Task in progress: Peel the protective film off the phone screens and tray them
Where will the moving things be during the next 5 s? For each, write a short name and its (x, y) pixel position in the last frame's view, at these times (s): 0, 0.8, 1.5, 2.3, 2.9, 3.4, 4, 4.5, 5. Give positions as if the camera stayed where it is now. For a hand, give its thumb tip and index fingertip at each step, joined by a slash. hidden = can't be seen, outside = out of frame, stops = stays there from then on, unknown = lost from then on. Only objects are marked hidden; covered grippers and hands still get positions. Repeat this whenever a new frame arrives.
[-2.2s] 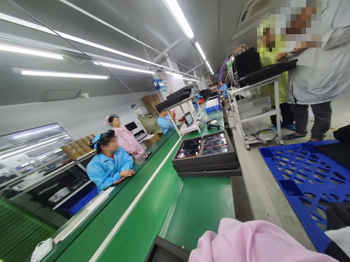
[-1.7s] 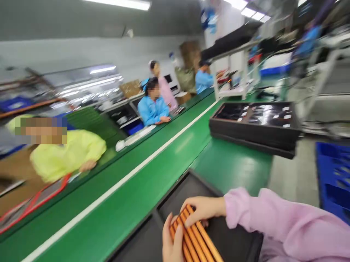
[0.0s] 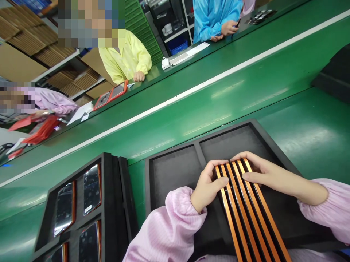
left hand: (231, 179)/(225, 164) (237, 180)/(226, 163) (238, 198)/(223, 156) (238, 199)/(224, 159) (247, 196)/(222, 156) (243, 201)/(214, 165) outside/(222, 188) outside/(220, 195) (260, 261)/(241, 210)
right hand: (239, 175)/(230, 163) (237, 175)/(232, 163) (245, 187)/(229, 159) (246, 188)/(228, 153) (239, 188)/(235, 149) (260, 232)/(247, 172) outside/(254, 181) outside/(256, 188) unknown

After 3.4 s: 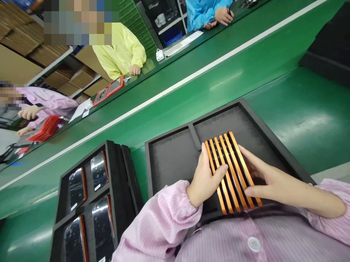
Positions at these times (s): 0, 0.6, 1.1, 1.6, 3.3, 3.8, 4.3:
stack of orange-edged phones: (231, 173) (233, 172) (234, 176) (234, 174) (213, 172) (217, 170) (201, 174)
orange-edged phone: hidden hidden hidden hidden (217, 171) (220, 170) (208, 171)
left hand: (227, 164)/(205, 141) (240, 233)/(211, 157) (231, 221)/(213, 169) (240, 208)/(229, 177) (221, 188)/(209, 149) (223, 183)/(209, 151) unknown
right hand: (240, 185)/(234, 145) (252, 214)/(240, 152) (251, 211)/(242, 158) unknown

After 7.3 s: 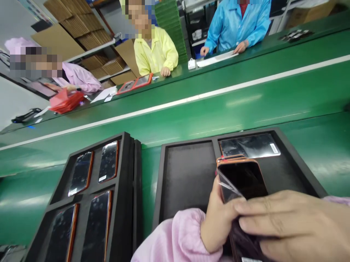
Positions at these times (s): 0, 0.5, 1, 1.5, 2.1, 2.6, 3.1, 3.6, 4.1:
stack of orange-edged phones: (246, 207) (244, 204) (254, 225) (266, 231) (230, 197) (246, 213) (253, 214) (241, 194) (238, 197)
orange-edged phone: (246, 209) (244, 204) (245, 225) (252, 231) (306, 134) (260, 175) (260, 173) (260, 168) (260, 168)
orange-edged phone: hidden hidden hidden hidden (225, 199) (243, 214) (254, 216) (242, 198) (239, 197)
left hand: (246, 193)/(235, 170) (225, 178)/(226, 167) (224, 173)/(227, 179) unknown
right hand: (265, 246)/(250, 240) (237, 167)/(246, 175) (236, 173)/(247, 182) (247, 172)/(252, 177) (307, 119)/(283, 113) (258, 187)/(243, 172) (240, 173)/(236, 177) (262, 240)/(247, 238) (235, 169)/(240, 174)

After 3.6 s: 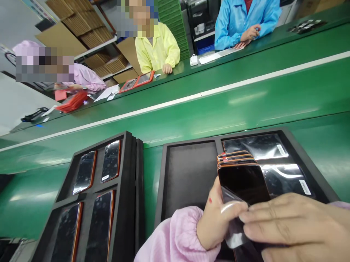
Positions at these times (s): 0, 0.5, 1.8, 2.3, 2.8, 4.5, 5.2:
stack of orange-edged phones: (246, 200) (243, 203) (252, 193) (247, 206) (218, 188) (240, 202) (249, 221)
orange-edged phone: (247, 205) (245, 202) (254, 197) (249, 206) (322, 170) (287, 233) (287, 233)
orange-edged phone: hidden hidden hidden hidden (212, 190) (241, 202) (244, 220)
left hand: (253, 202)/(239, 175) (226, 177)/(224, 170) (245, 196)/(243, 175) (229, 180)/(229, 167) (199, 166)/(203, 167) unknown
right hand: (270, 254)/(252, 249) (239, 173)/(244, 178) (269, 236)/(248, 246) (260, 189)/(260, 168) (317, 166)/(298, 148) (240, 182)/(246, 186) (237, 170)/(251, 182)

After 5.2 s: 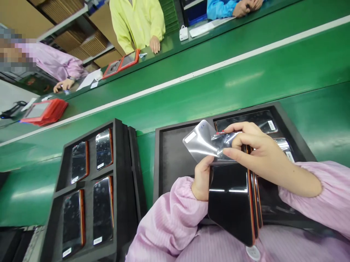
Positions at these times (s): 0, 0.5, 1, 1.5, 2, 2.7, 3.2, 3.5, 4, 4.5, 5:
stack of orange-edged phones: (236, 191) (226, 175) (191, 194) (140, 236) (210, 227) (220, 180) (220, 179) (226, 182) (228, 181) (176, 192) hidden
orange-edged phone: (232, 191) (223, 175) (212, 154) (179, 145) (181, 138) stops
orange-edged phone: hidden hidden (195, 185) (146, 226) (215, 212) (222, 180) (226, 178) (231, 181) (232, 178) (207, 160) (195, 165)
orange-edged phone: hidden hidden hidden hidden hidden hidden hidden hidden hidden (176, 192) (138, 207)
left hand: (214, 153)/(216, 158) (204, 146)/(216, 148) (176, 182)/(167, 157) (121, 233)/(143, 201) (208, 248)/(208, 180) (220, 184)/(219, 155) (208, 161)/(210, 151) (210, 160)/(214, 146) (208, 157)/(210, 151) (162, 173)/(160, 156) (129, 214)/(123, 174)
right hand: (225, 146)/(239, 157) (256, 175)/(241, 172) (210, 141)/(207, 139) (185, 156)/(175, 147) (188, 150)/(188, 151) (239, 228)/(224, 219) (219, 153)/(226, 156) (219, 145)/(229, 153) (219, 144)/(228, 150) (199, 167)/(209, 162) (190, 181)/(175, 167)

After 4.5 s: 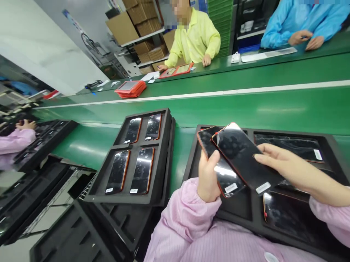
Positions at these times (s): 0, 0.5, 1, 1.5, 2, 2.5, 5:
orange-edged phone: (247, 158) (225, 165) (214, 158) stops
orange-edged phone: (223, 169) (191, 169) (253, 187) (280, 181) (268, 173) (260, 172) hidden
left hand: (219, 150)/(213, 140) (190, 168)/(181, 144) (254, 197)/(256, 167) (275, 190)/(283, 167) (266, 178)/(271, 159) (257, 151)/(261, 149) unknown
right hand: (250, 155)/(251, 159) (218, 176)/(208, 160) (262, 133)/(247, 134) (315, 192)/(301, 201) (283, 199)/(263, 197) (270, 148)/(274, 158) unknown

